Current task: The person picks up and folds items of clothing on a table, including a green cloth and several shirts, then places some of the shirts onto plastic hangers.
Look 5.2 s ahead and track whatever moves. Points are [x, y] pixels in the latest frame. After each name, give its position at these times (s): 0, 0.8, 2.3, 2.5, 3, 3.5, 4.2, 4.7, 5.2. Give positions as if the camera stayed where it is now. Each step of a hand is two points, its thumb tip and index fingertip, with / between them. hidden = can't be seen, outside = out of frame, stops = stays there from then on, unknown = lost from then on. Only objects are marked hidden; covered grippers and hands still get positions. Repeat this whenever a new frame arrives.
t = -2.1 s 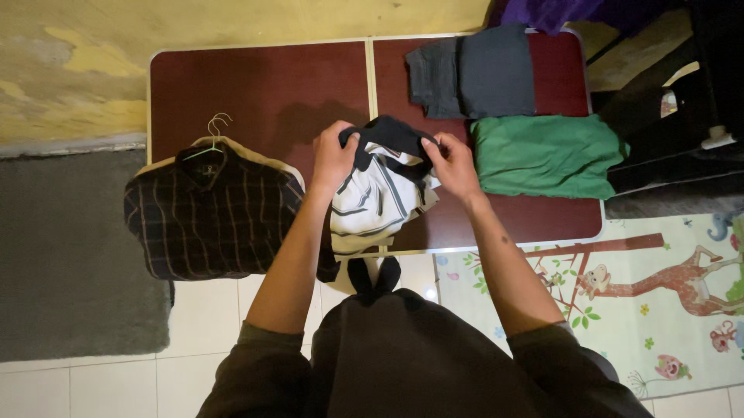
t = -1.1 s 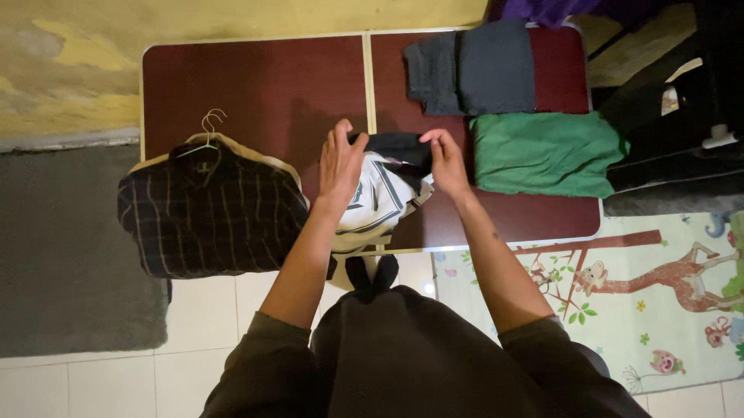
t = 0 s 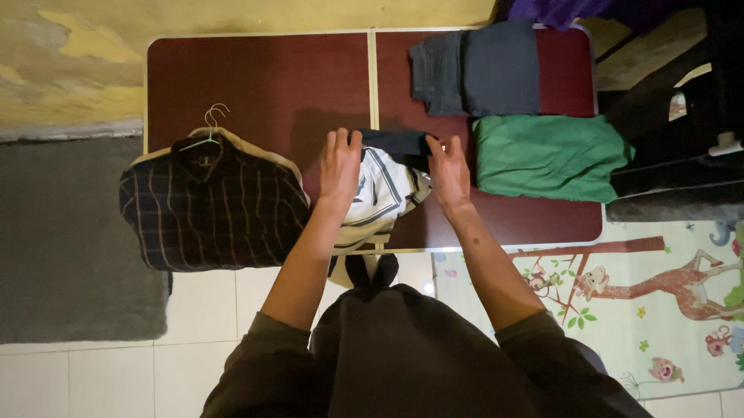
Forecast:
white striped polo shirt with black collar: [379, 186] [381, 183] [377, 180] [377, 180] [397, 187] [393, 192] [392, 194] [396, 192] [395, 186]
left hand: [349, 153]/[353, 137] [358, 147]/[349, 139] [425, 143]/[417, 142] [418, 149]/[417, 147] [391, 137]/[396, 128] [399, 149]/[396, 130] [395, 162]/[393, 146] [390, 161]/[386, 151] [412, 163]/[398, 156]
right hand: [438, 163]/[430, 140] [427, 155]/[422, 154] [419, 164]/[430, 146] [421, 158]/[428, 146] [446, 161]/[452, 154] [426, 147]/[425, 137] [407, 161]/[397, 146] [422, 154]/[415, 147] [426, 139]/[423, 132]

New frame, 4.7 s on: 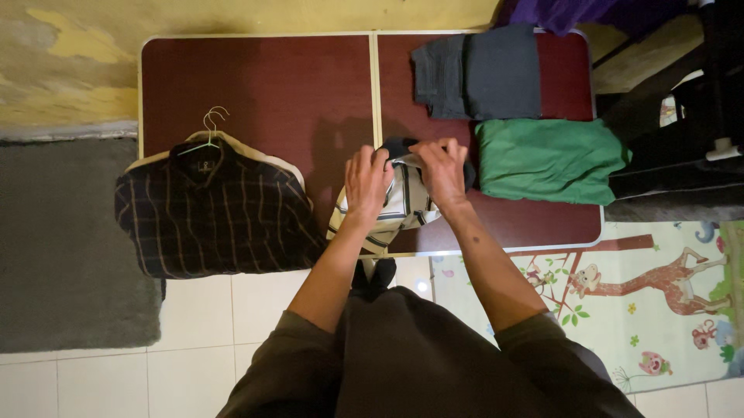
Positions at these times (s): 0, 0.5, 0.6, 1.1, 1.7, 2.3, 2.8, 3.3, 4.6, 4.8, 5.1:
white striped polo shirt with black collar: [393, 195] [392, 189] [392, 188] [394, 189] [390, 189] [393, 185] [390, 173] [389, 174] [387, 173] [389, 173] [395, 176]
left hand: [387, 163]/[383, 154] [409, 166]/[394, 159] [409, 163]/[396, 161] [396, 167]/[389, 166] [386, 144]/[383, 137] [368, 142]/[362, 134] [360, 115]/[352, 115] [372, 147]/[372, 141] [366, 222]/[368, 215] [359, 213]/[359, 208] [342, 206]/[341, 202]
right hand: [419, 157]/[412, 149] [423, 141]/[420, 134] [421, 143]/[419, 136] [431, 138]/[428, 131] [441, 153]/[438, 137] [453, 142]/[451, 130] [440, 118]/[443, 115] [418, 144]/[421, 140] [403, 213]/[412, 209] [420, 214]/[424, 208] [461, 206]/[461, 205]

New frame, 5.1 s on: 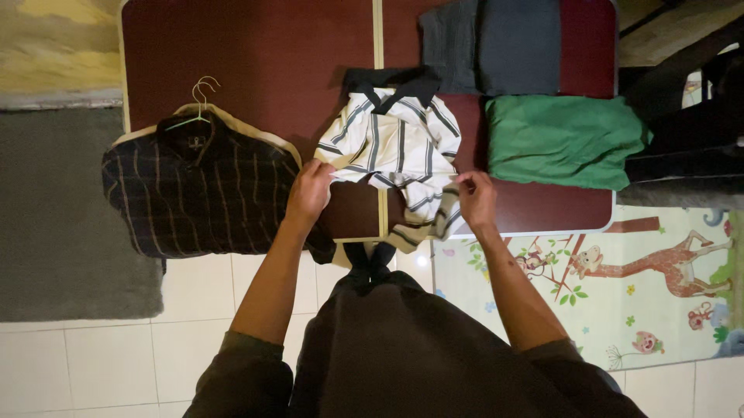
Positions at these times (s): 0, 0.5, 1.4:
white striped polo shirt with black collar: [392, 145] [391, 146] [380, 158]
left hand: [333, 177]/[333, 171] [324, 176]/[324, 173] [381, 197]/[380, 197]
right hand: [461, 181]/[462, 180] [453, 204]/[463, 191] [408, 227]/[404, 225]

